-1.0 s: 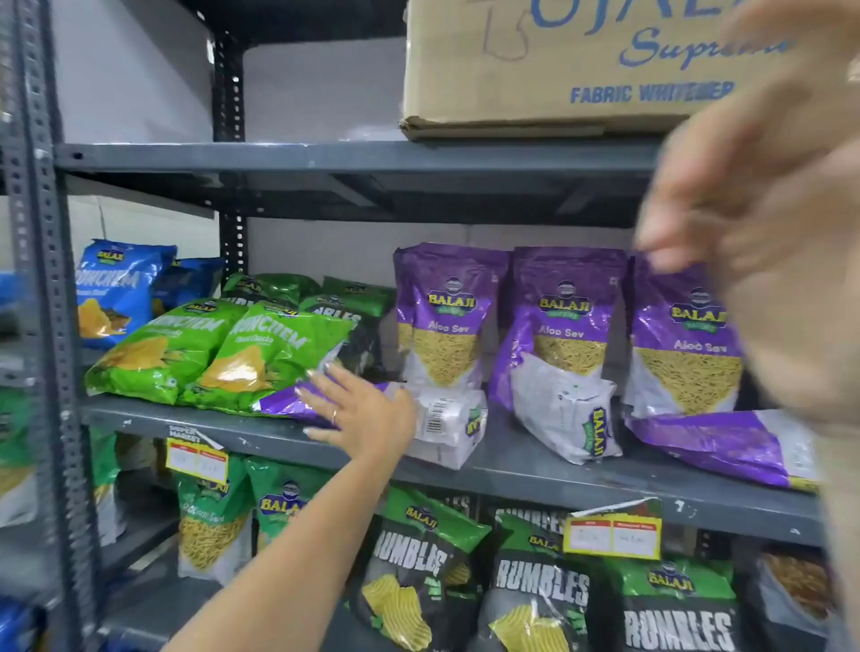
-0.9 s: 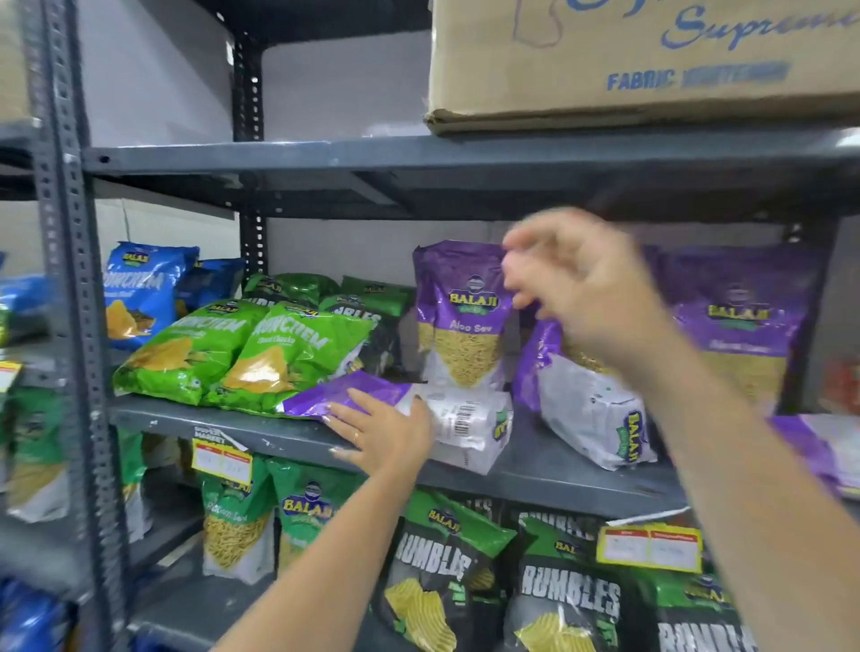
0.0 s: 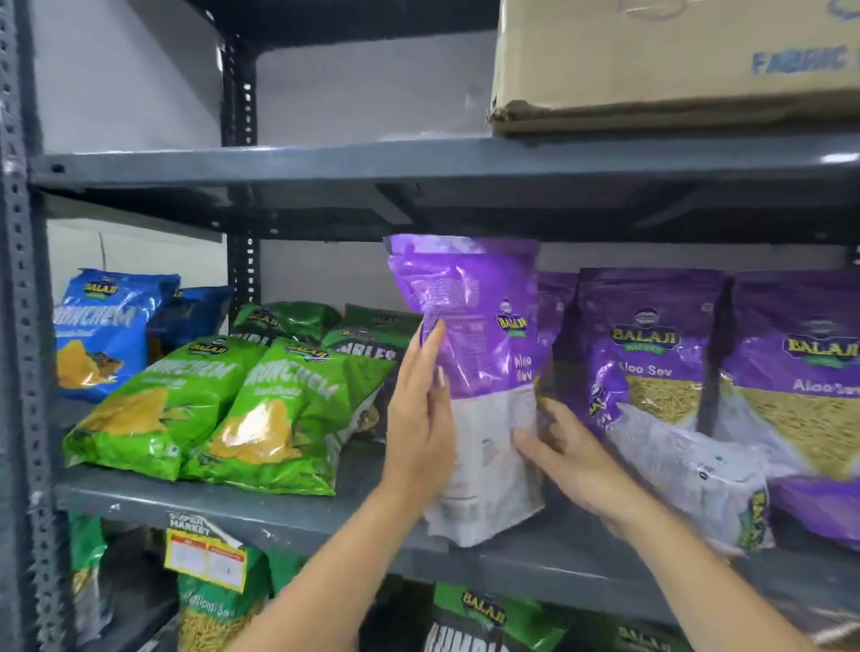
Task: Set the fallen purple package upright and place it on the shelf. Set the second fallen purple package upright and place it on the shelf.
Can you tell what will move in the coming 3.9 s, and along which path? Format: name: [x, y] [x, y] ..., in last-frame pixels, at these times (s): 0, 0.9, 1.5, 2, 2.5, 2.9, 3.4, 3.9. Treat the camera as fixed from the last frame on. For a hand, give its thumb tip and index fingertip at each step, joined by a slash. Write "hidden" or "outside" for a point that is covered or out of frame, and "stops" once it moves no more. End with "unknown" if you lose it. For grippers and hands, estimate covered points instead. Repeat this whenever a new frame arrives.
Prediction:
purple Balaji Aloo Sev pouch: [473, 387] [468, 384] [469, 383] [455, 382] [444, 383] stops
purple Balaji Aloo Sev pouch: [679, 464] [679, 464] [679, 464] [679, 464] [664, 468] [699, 421] [693, 399] [674, 400]
left hand: [440, 373]/[443, 321] [386, 344]/[394, 345] [514, 437]/[445, 413] [420, 416]/[428, 408] [555, 502]/[538, 444] [605, 427]/[609, 443] [617, 382]/[626, 397] [705, 428]/[609, 367]
right hand: [509, 438]/[511, 406] [534, 366]/[511, 377] [520, 407]/[504, 446] [490, 445]/[504, 409] [611, 425]/[657, 440] [710, 398]/[707, 406] [758, 370]/[734, 363] [791, 381]/[707, 380]

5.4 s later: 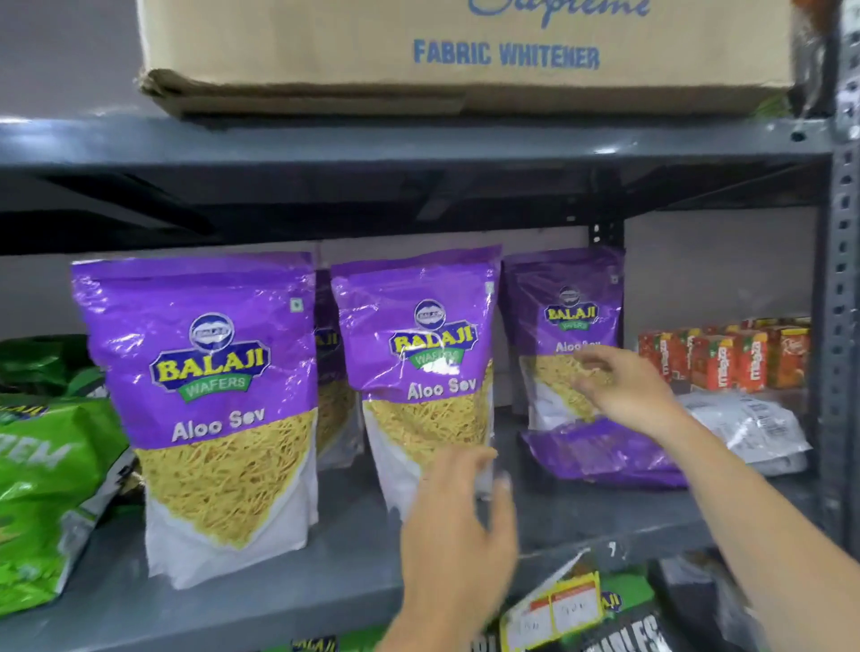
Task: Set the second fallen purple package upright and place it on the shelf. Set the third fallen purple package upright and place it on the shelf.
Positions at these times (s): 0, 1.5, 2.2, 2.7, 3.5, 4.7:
purple Balaji Aloo Sev pouch: [672, 441] [625, 358] [641, 359] [605, 359] [613, 356] [613, 356]
left hand: [506, 481]/[494, 454] [575, 335]/[579, 349] [632, 364]/[617, 377] [594, 384]/[582, 372] [466, 404]/[426, 367] [222, 462]/[113, 423]
right hand: [565, 380]/[571, 356] [672, 356]/[634, 372] [667, 411]/[668, 398] [630, 442]/[645, 389] [612, 399]/[622, 374] [254, 502]/[318, 401]

